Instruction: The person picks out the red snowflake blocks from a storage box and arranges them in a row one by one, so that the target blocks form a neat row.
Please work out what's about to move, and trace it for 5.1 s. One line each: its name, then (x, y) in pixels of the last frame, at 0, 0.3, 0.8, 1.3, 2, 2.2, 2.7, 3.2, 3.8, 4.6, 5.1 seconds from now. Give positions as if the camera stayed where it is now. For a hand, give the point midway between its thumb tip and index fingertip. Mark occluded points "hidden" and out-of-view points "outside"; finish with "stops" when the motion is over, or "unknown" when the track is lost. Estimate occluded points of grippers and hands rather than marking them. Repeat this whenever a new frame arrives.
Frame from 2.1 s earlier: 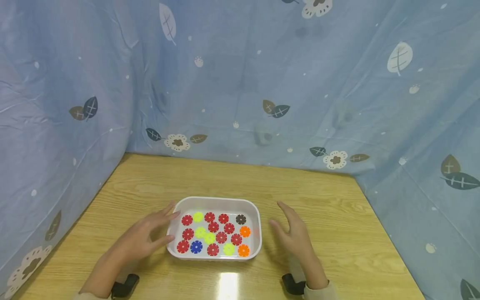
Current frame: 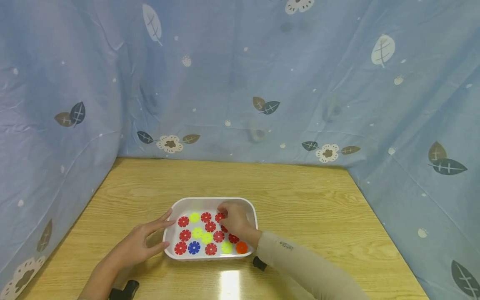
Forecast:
red snowflake block: (220, 218) (220, 219) (219, 220) (220, 219) (222, 215) (224, 211) (246, 194) (268, 192) stops
right hand: (219, 218) (219, 219) (217, 222) (217, 222) (220, 218) (224, 212) (248, 195) (270, 192) (273, 192) (273, 191) (263, 192)

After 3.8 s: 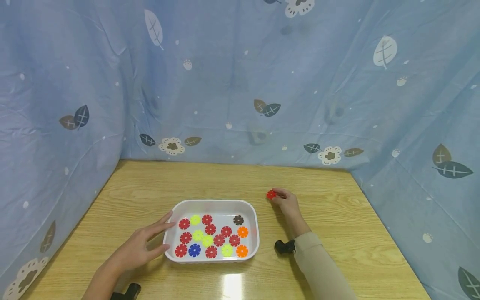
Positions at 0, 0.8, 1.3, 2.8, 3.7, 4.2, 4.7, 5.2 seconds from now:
red snowflake block: (227, 232) (227, 232) (227, 232) (227, 232) (227, 232) (224, 229) (224, 228) (221, 222)
right hand: (275, 194) (274, 194) (264, 194) (222, 218) (225, 233) (225, 234) (222, 233) (221, 224)

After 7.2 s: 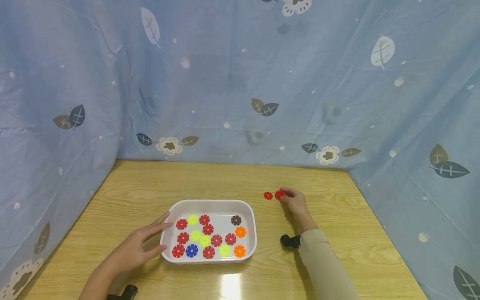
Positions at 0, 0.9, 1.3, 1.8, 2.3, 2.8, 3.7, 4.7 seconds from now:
right hand: (283, 194) (283, 193) (270, 195) (249, 205) (233, 215) (229, 228) (232, 239) (229, 241)

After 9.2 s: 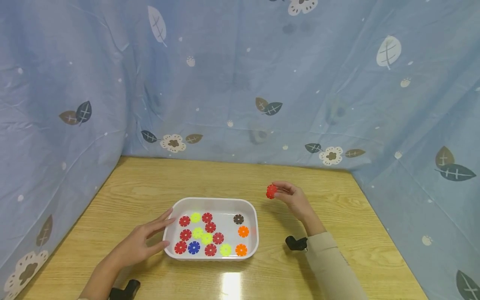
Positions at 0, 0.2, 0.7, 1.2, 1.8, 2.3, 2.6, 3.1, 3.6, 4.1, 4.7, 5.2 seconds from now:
red snowflake block: (272, 190) (279, 187) (291, 190) (292, 194) stops
right hand: (275, 190) (282, 187) (295, 190) (296, 193) (297, 193) (281, 189) (267, 193) (243, 207) (220, 218) (217, 234) (216, 240) (218, 241)

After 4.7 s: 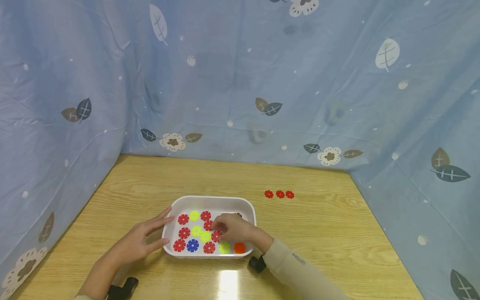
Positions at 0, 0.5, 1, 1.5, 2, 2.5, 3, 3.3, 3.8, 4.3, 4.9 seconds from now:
red snowflake block: (216, 237) (216, 236) (217, 237) (216, 238) (214, 235) (231, 217) (260, 198) (271, 195) (287, 192) (299, 192) (300, 195)
right hand: (215, 238) (217, 240) (217, 241) (216, 242) (214, 237) (232, 219) (262, 198) (274, 195) (290, 193) (302, 192) (305, 195)

